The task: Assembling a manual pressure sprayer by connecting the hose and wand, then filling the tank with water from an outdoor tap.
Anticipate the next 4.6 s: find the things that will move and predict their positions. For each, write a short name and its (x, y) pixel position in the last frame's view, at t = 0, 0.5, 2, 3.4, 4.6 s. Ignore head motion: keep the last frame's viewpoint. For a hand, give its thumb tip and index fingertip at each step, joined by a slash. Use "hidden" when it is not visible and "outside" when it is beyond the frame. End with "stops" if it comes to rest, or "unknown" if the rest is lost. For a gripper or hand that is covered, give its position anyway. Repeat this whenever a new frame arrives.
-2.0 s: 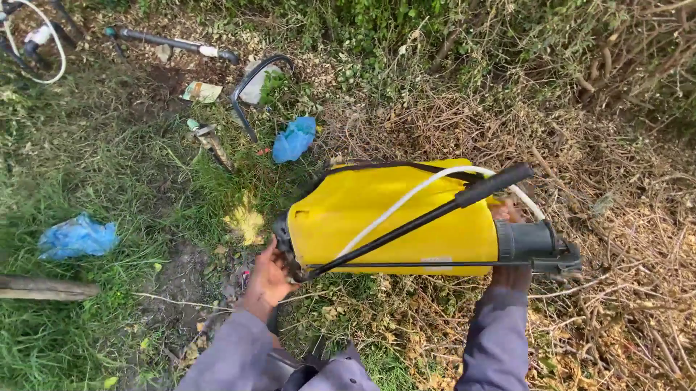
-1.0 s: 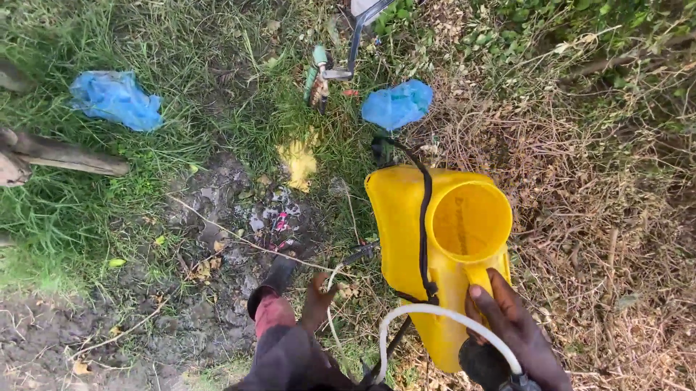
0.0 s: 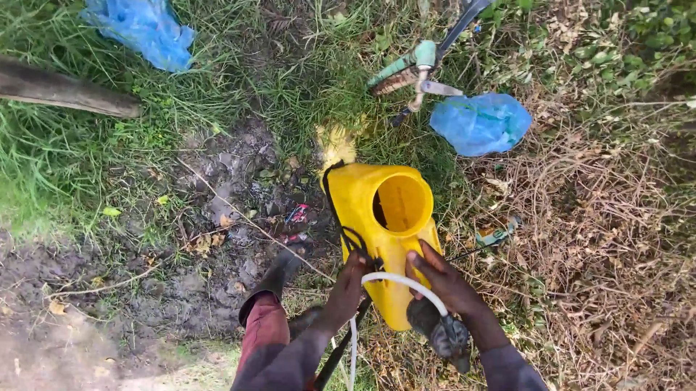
yellow sprayer tank: (386, 237) (384, 181) (386, 171) (386, 161) (380, 158)
black spray wand with hose: (470, 252) (415, 253) stops
metal tap lever handle: (440, 89) (440, 89) (430, 103) (442, 102) (442, 102)
left hand: (362, 258)/(377, 259) (401, 206)/(388, 203) (394, 194)/(379, 190) (397, 185)/(386, 180) (369, 214)/(348, 197)
right hand: (411, 253)/(408, 240) (396, 178)/(399, 192) (420, 94)/(422, 99) (398, 164)/(407, 163) (372, 166)/(396, 156)

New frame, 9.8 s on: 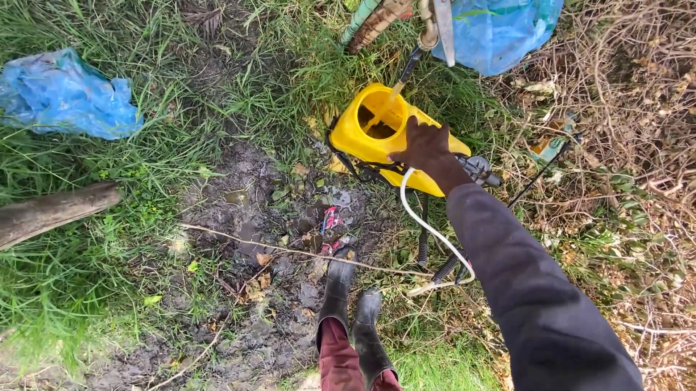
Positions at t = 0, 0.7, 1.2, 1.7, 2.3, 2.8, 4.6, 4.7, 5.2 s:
black spray wand with hose: (517, 198) (517, 198) (517, 198) (522, 228) (623, 303) (645, 297) outside outside outside
right hand: (386, 158)/(413, 132) (402, 164)/(415, 139) (432, 295)/(433, 293) (453, 277)/(443, 283) (496, 327)/(484, 319) (538, 329)/(521, 328) outside outside outside

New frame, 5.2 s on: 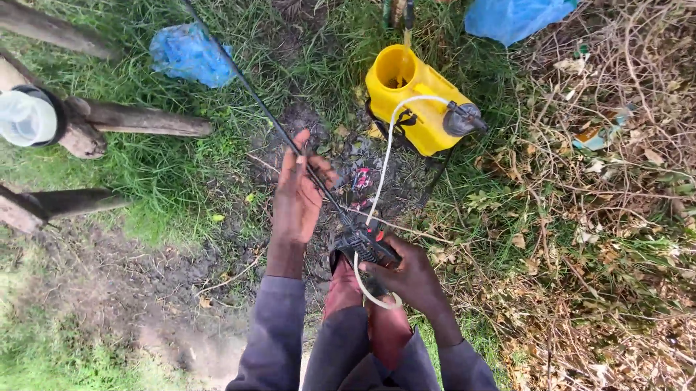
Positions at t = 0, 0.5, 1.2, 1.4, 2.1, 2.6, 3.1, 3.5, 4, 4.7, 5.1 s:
black spray wand with hose: (288, 141) (299, 138) (267, 145) (264, 147) (268, 162) (267, 164) (264, 164) (231, 145) (207, 146) (155, 158) (162, 134)
left hand: (301, 162)/(309, 138) (335, 208)/(328, 188) (333, 218)/(323, 202) (333, 222)/(322, 205) (332, 229)/(323, 212) (332, 228)/(323, 210) (332, 227)/(320, 210) (329, 234)/(318, 213) (337, 267)/(323, 240) (356, 298)/(338, 271) (366, 313)/(347, 277)
right hand: (362, 268)/(367, 250) (343, 269)/(369, 227) (368, 270)/(365, 244) (360, 267)/(367, 252) (364, 276)/(372, 258) (367, 273)/(374, 252) (366, 271)/(371, 251) (367, 271)/(374, 249) (380, 297)/(385, 274) (390, 325)/(402, 291) (388, 347)/(407, 321)

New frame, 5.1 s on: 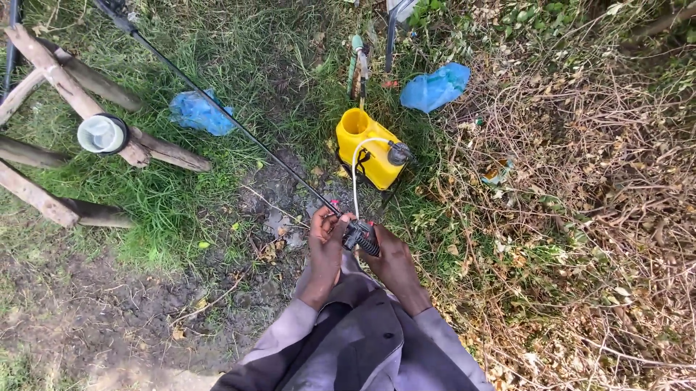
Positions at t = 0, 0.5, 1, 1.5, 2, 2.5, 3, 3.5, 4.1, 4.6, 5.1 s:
black spray wand with hose: (241, 127) (255, 131) (267, 134) (257, 118) (286, 108) (272, 113) (280, 109) (286, 116) (294, 120) (294, 117) (274, 122)
left hand: (345, 218)/(334, 206) (349, 219)/(334, 196) (325, 203)/(309, 168) (327, 198)/(301, 165) (327, 180)/(350, 175) (319, 170)/(334, 176) (322, 165)/(335, 173) (321, 171)/(335, 175) (328, 175)/(341, 185) (330, 179)/(341, 185) (319, 176)/(334, 186)
right hand: (358, 254)/(367, 235) (348, 243)/(361, 220) (350, 222)/(346, 207) (351, 237)/(371, 210) (344, 235)/(336, 221) (316, 195)/(328, 182) (315, 202)/(335, 184) (316, 198)/(343, 201) (324, 207)/(349, 205) (328, 204)/(352, 204) (323, 204)/(345, 204)

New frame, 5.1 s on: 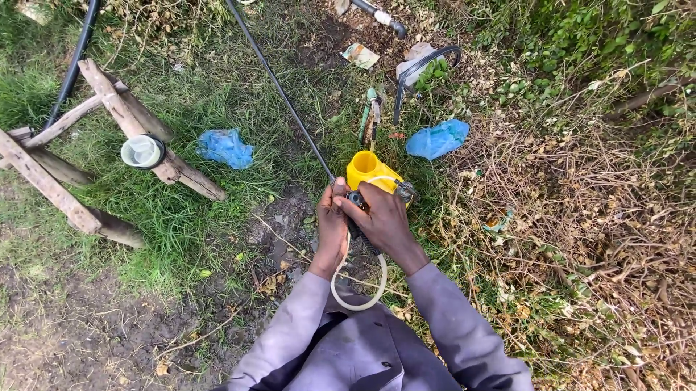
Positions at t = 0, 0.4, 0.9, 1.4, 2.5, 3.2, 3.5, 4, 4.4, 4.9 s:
black spray wand with hose: (304, 130) (311, 126) (317, 129) (299, 131) (292, 140) (248, 145) (242, 147) (240, 151) (245, 173) (230, 196)
left hand: (337, 181)/(348, 192) (348, 175)/(362, 183) (353, 187)/(364, 186) (344, 197)/(356, 184) (335, 206)/(354, 202) (316, 212)/(334, 213) (314, 215)/(331, 215) (319, 227)/(336, 228) (325, 251)/(342, 249) (351, 289)/(345, 262)
right hand: (340, 201)/(358, 204) (351, 227)/(351, 219) (350, 230)/(355, 230) (359, 235)/(369, 227) (358, 259)/(372, 246) (354, 262)/(361, 252) (352, 267)/(360, 252) (352, 280)/(364, 253) (357, 299)/(370, 274) (368, 314)/(376, 290)

